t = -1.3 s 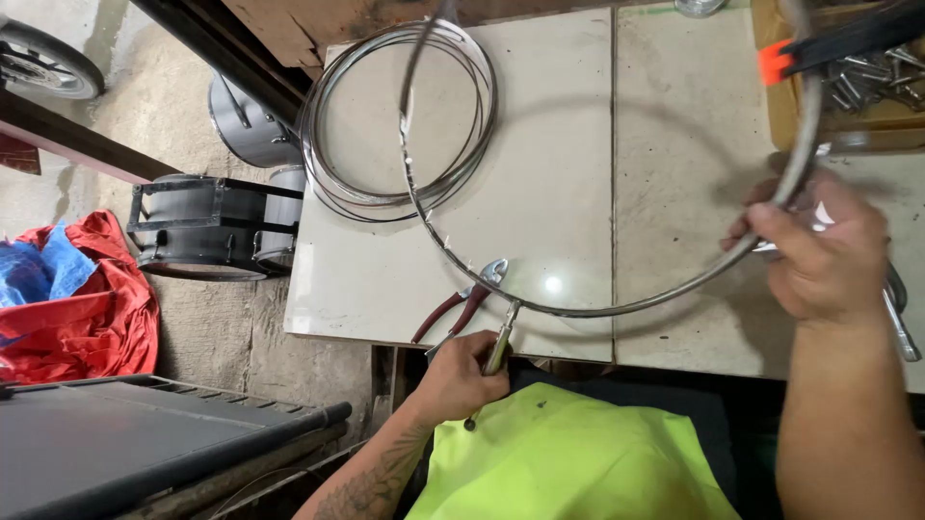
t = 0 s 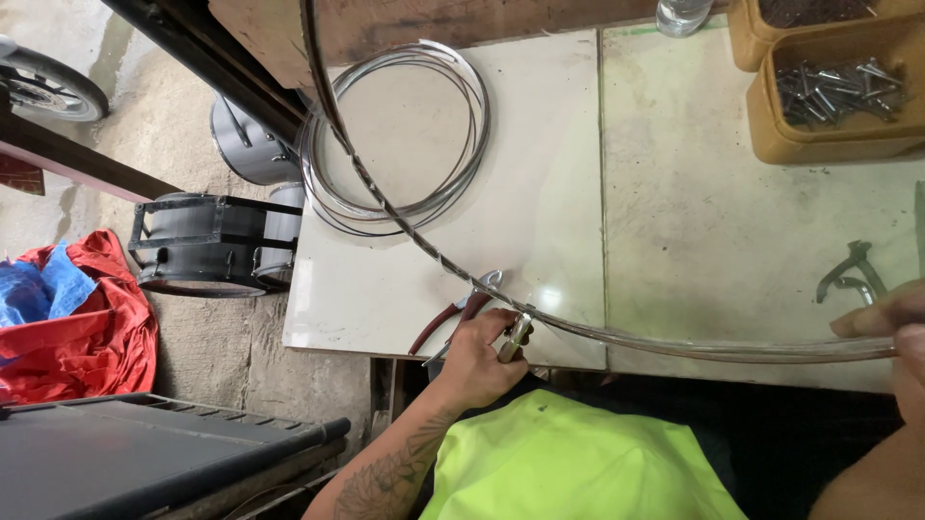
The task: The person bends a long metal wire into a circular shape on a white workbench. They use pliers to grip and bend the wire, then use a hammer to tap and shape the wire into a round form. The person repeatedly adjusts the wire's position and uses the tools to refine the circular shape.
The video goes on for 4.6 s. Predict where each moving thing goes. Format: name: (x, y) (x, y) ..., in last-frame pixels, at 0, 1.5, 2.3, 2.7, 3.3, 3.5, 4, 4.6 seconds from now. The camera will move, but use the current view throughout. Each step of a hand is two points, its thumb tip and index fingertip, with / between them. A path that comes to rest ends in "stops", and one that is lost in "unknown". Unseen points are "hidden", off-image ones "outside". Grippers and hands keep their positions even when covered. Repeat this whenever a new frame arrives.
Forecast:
metal hoop with clear plastic film: (650, 130) (588, 183) (576, 193) stops
silver locking pliers: (513, 341) (497, 349) (492, 353) (482, 357) (521, 360) (522, 360) stops
black spring clamp with orange tips: hidden (756, 102) (720, 113) (713, 125) stops
left hand: (517, 359)/(527, 332) (505, 373)/(503, 376) (502, 366)/(499, 372) (488, 363)/(506, 367) (521, 403)/(537, 372) (527, 397)/(533, 378) (532, 397)/(543, 349) (543, 395)/(553, 353)
right hand: (897, 318)/(868, 311) (738, 255)/(672, 236) (546, 299)/(559, 309) (548, 298)/(572, 304) (551, 290)/(572, 298) stops

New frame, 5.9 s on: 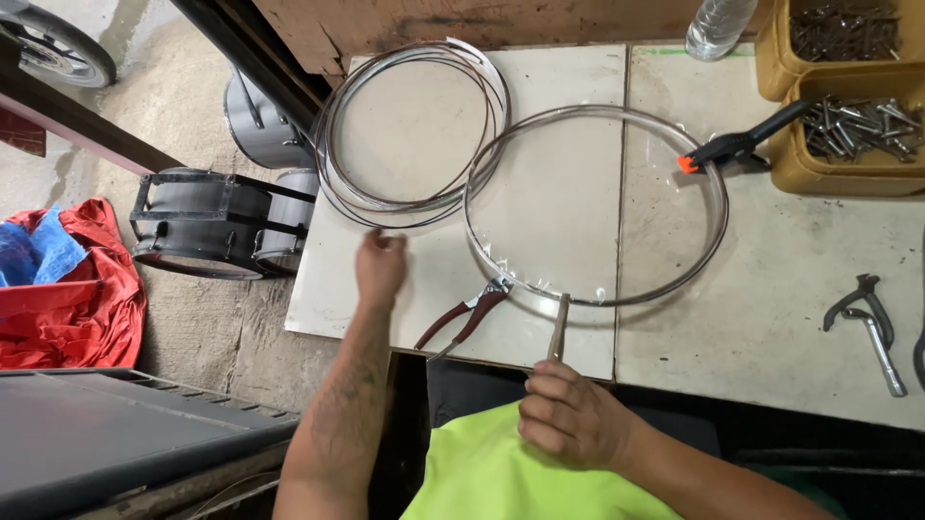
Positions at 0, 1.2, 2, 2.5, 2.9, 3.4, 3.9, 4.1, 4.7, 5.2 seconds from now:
metal hoop with clear plastic film: (596, 205) (607, 227) (624, 228) (649, 218) (677, 210) (663, 226) (662, 217) (652, 222) (648, 227) (659, 231)
silver locking pliers: (554, 357) (556, 379) (560, 373) (569, 356) (588, 339) (579, 366) (584, 377) (582, 378) (575, 377) (571, 372)
red-handled pliers: (467, 315) (467, 315) (467, 315) (474, 309) (477, 304) (481, 340) (517, 345) (522, 340) (513, 345) (513, 336)
black spring clamp with orange tips: (739, 146) (765, 187) (787, 191) (828, 184) (869, 185) (836, 200) (838, 199) (830, 203) (822, 205) (835, 218)
left hand: (400, 234)/(381, 228) (449, 218)/(439, 178) (402, 211)/(401, 196) (465, 340)/(453, 303) (464, 337)/(455, 317) (488, 375)/(497, 369) (505, 382)/(533, 334) (514, 372)/(541, 330) (498, 374)/(518, 370) (502, 380)/(507, 382)
right hand: (522, 415)/(525, 425) (507, 437)/(521, 458) (513, 426)/(522, 444) (530, 406)/(528, 421) (550, 385)/(541, 399) (533, 424)/(535, 440) (533, 429)/(548, 468) (531, 433)/(544, 470) (525, 432)/(533, 465) (522, 426)/(525, 448)

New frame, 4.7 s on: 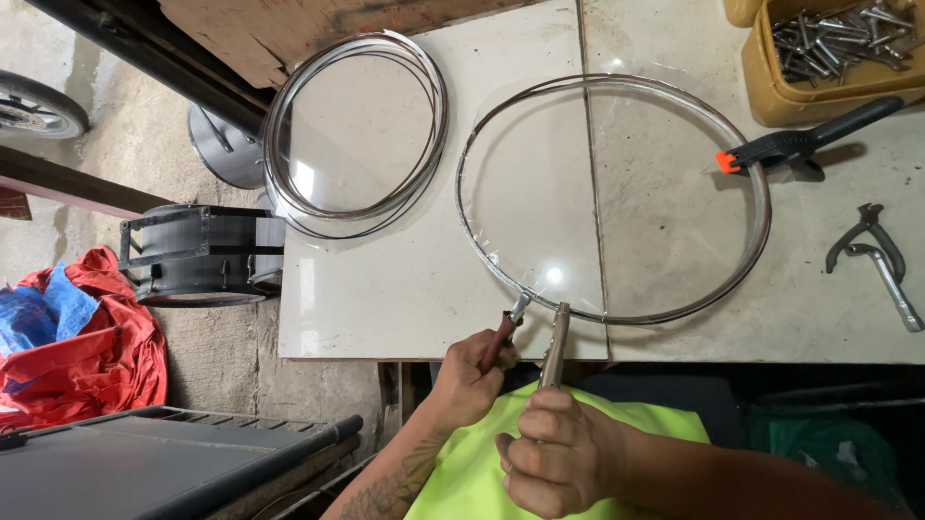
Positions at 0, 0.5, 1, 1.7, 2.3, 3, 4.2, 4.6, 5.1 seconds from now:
metal hoop with clear plastic film: (613, 199) (625, 202) (624, 203) (625, 206) (625, 204) (627, 210) (635, 204) stops
silver locking pliers: (551, 377) (547, 371) (546, 370) (544, 366) (542, 363) (546, 371) (544, 360) (541, 361) (537, 351)
red-handled pliers: (499, 339) (496, 333) (508, 337) (513, 339) (512, 338) (496, 327) (490, 322) (485, 320) (466, 299)
black spring clamp with orange tips: (796, 146) (811, 159) (809, 160) (810, 163) (811, 166) (818, 171) (828, 168) stops
left hand: (488, 372)/(507, 365) (490, 379)/(495, 381) (500, 372)/(517, 369) (499, 380)/(527, 360) (498, 384)/(501, 388) (486, 367)/(513, 351) (474, 367)/(490, 367) (467, 365)/(475, 368) (455, 330)/(455, 311)
right hand: (507, 442)/(514, 479) (503, 434)/(505, 460) (502, 429)/(504, 459) (504, 423)/(500, 451) (497, 419)/(498, 446) (498, 431)/(504, 461) (501, 411)/(503, 438) (499, 408)/(499, 433) (494, 402)/(488, 425)

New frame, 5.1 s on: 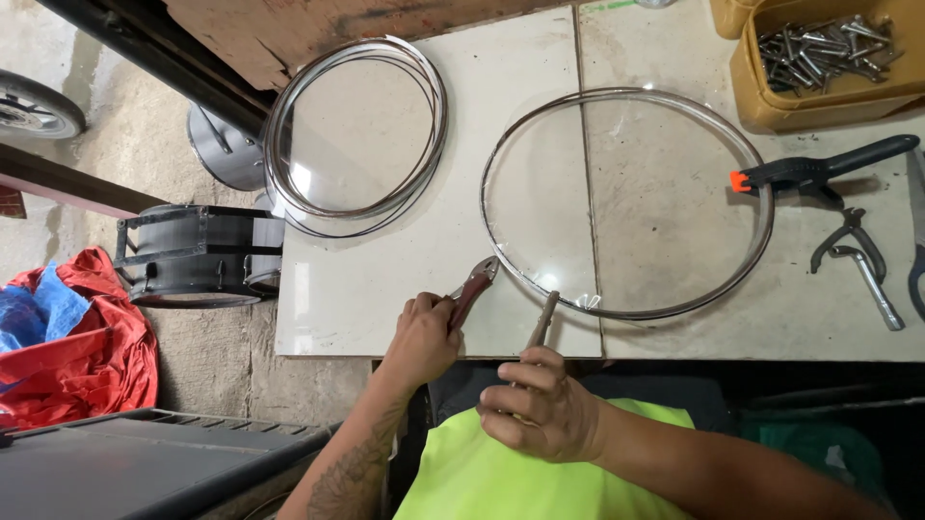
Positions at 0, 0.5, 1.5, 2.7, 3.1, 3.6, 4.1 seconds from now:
metal hoop with clear plastic film: (626, 202) (624, 198) (614, 193) (614, 189) (611, 191) (599, 183) (600, 187)
silver locking pliers: (535, 347) (512, 346) (493, 348) (523, 358) (524, 357) (511, 343) (518, 333)
black spring clamp with orange tips: (811, 172) (809, 169) (798, 169) (799, 156) (791, 164) stops
left hand: (453, 330)/(452, 311) (508, 356)/(505, 377) (494, 356)/(500, 371) (523, 405)/(537, 387) (526, 404)/(539, 388) (517, 375)/(514, 373) (505, 363)/(511, 372)
right hand: (492, 397)/(487, 418) (478, 411)/(456, 404) (562, 293)/(572, 306) (560, 284)/(570, 303) (560, 283)/(570, 302) (540, 369)/(573, 380) (485, 389)/(453, 386)

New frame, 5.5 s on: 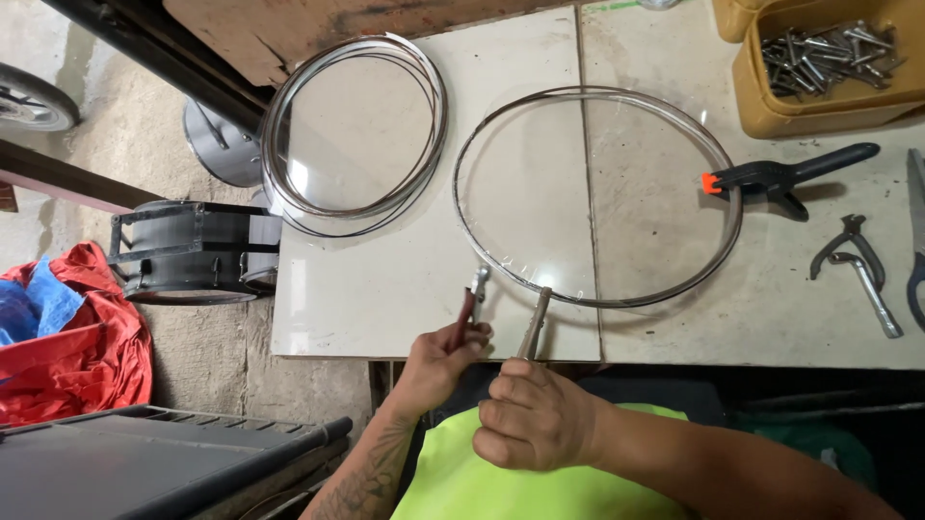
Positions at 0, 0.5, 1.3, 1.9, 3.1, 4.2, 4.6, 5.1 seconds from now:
silver locking pliers: (528, 351) (527, 354) (525, 355) (522, 347) (524, 344) (517, 355) (507, 355) (491, 342)
red-handled pliers: (465, 316) (484, 325) (485, 322) (480, 317) (493, 321) (470, 323) (455, 291) (445, 296)
black spring clamp with orange tips: (779, 176) (778, 182) (778, 187) (793, 197) (799, 201) (791, 208) (791, 210) (781, 211)
left hand: (480, 345)/(488, 342) (482, 359)/(497, 308) (481, 352)/(501, 344) (467, 365)/(466, 366) (479, 367)/(474, 369) (457, 362)/(470, 361) (456, 324)/(446, 295) (480, 390)/(486, 371)
right hand: (487, 412)/(490, 434) (489, 415)/(489, 441) (488, 416)/(486, 448) (484, 403)/(478, 428) (484, 398)/(483, 420) (478, 408)/(480, 428) (460, 419)/(471, 427) (469, 406)/(438, 401)

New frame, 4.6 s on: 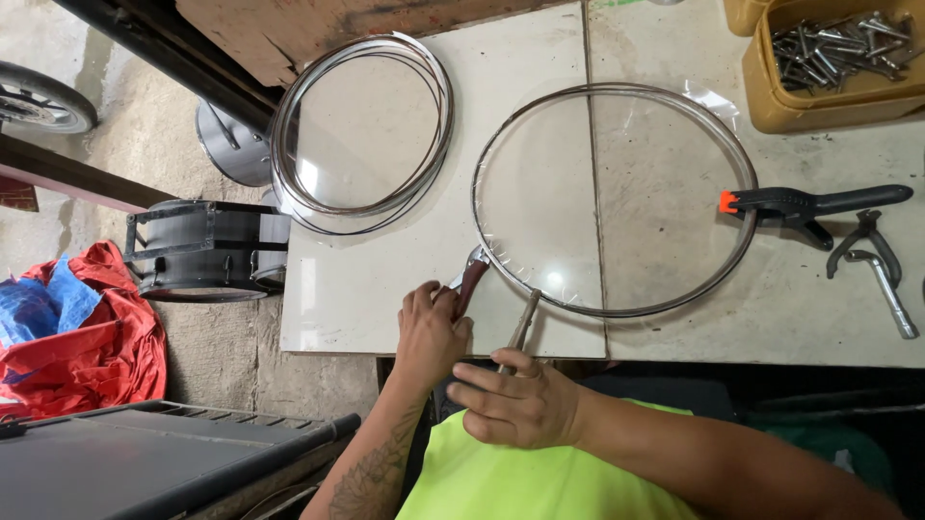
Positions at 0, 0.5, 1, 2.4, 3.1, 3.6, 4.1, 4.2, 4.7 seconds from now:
metal hoop with clear plastic film: (614, 199) (614, 194) (614, 192) (597, 149) (596, 185) (592, 181) stops
silver locking pliers: (513, 351) (498, 339) (499, 356) (500, 358) (509, 349) (525, 352) (534, 349) stops
black spring clamp with orange tips: (802, 205) (793, 206) (795, 217) (807, 153) (780, 157) (772, 154) (766, 157) stops
left hand: (463, 321)/(453, 293) (487, 387)/(493, 369) (504, 390)/(498, 384) (498, 389)/(502, 375) (516, 388)/(512, 382) (524, 393)/(527, 373) (532, 391)/(536, 371) (531, 390)/(536, 371) (541, 386)/(537, 373)
right hand: (466, 414)/(477, 423) (475, 402)/(444, 397) (575, 354)/(575, 321) (561, 315)/(568, 295) (555, 293)/(559, 304) (560, 279)/(565, 293) (558, 273)/(565, 291) stops

